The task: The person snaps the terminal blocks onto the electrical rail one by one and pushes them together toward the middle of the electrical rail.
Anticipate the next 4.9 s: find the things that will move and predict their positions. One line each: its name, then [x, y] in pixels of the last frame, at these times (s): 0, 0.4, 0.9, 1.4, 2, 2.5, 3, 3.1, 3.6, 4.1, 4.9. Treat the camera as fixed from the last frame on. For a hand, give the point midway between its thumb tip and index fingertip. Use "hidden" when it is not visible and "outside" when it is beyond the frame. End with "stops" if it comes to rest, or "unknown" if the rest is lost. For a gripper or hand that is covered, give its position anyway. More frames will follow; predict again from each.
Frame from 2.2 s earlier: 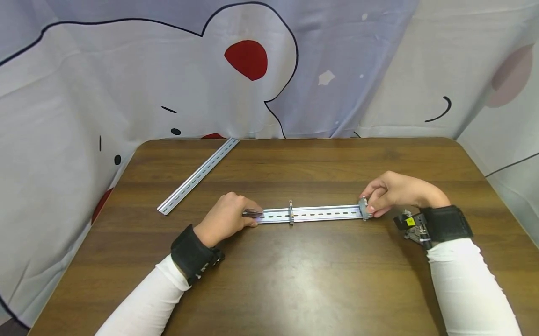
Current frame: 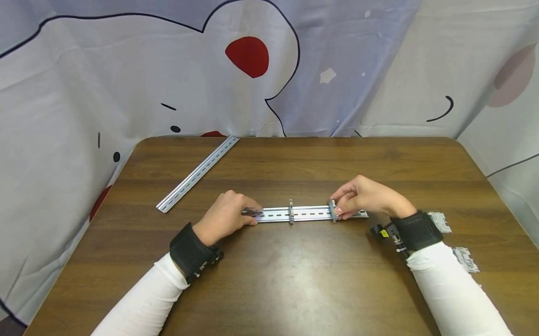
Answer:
gray terminal block: [334, 211] [324, 211] [317, 211] [310, 212] [298, 212] stops
right hand: [329, 206] [320, 206] [313, 206] [307, 207] [295, 206] [292, 207] [290, 207] [290, 207] [289, 207] [288, 206] [303, 202]

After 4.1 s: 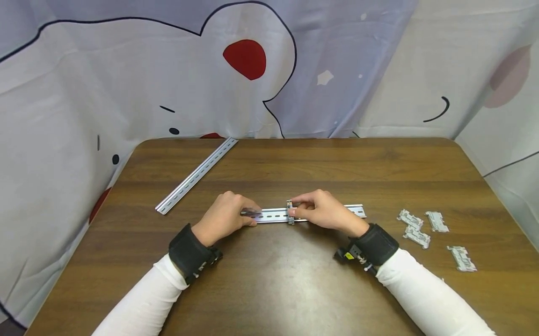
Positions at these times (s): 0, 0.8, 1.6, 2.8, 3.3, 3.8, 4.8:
gray terminal block: [410, 219] [410, 219] [410, 219] [401, 205] stops
right hand: [286, 207] [301, 202] [382, 197] [395, 206] [396, 205] [392, 201] [394, 198]

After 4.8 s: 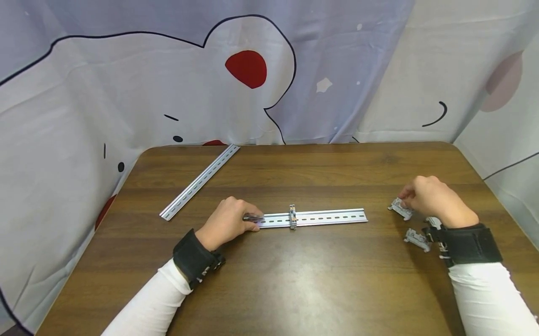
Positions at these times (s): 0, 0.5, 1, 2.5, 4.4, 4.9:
gray terminal block: [401, 209] [396, 210] [393, 212] [363, 213] [357, 213] [352, 213]
right hand: [394, 202] [393, 201] [386, 207] [360, 205] [356, 212] [351, 212]

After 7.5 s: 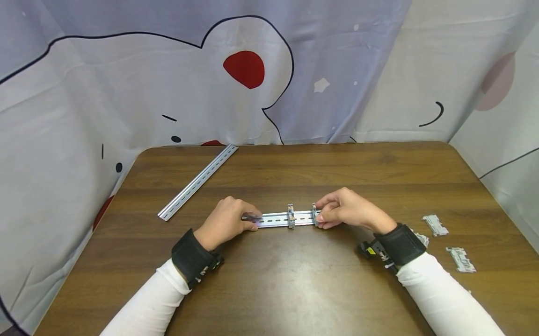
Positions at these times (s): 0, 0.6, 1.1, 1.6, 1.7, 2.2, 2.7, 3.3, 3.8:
slotted metal DIN rail: [302, 218] [302, 218] [302, 218] [302, 218] [302, 218] [302, 218] [303, 218] [301, 201] hidden
gray terminal block: [290, 217] [290, 217] [290, 217] [290, 217] [290, 217] [290, 217] [290, 217] [288, 199] hidden
gray terminal block: [292, 217] [292, 217] [292, 217] [292, 217] [292, 217] [292, 217] [292, 217] [290, 199] hidden
gray terminal block: [315, 215] [301, 216] [296, 216] [294, 216] [294, 216] [295, 216] [295, 216] [293, 199] hidden
left hand: [258, 221] [257, 221] [257, 221] [258, 221] [257, 221] [258, 220] [258, 220] [258, 203] unknown
right hand: [313, 213] [300, 214] [294, 214] [293, 215] [292, 215] [296, 213] [341, 216] [336, 199] unknown

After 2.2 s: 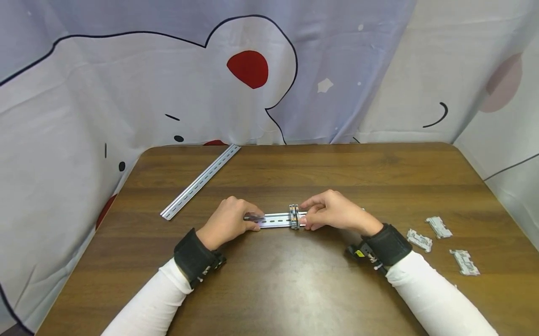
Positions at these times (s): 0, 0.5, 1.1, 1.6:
slotted metal DIN rail: [305, 218] [305, 219] [304, 202] hidden
gray terminal block: [291, 217] [291, 217] [290, 200] hidden
gray terminal block: [294, 217] [294, 217] [293, 200] hidden
gray terminal block: [297, 217] [297, 217] [295, 200] hidden
left hand: [260, 221] [261, 220] [260, 203] unknown
right hand: [299, 214] [343, 217] [339, 200] unknown

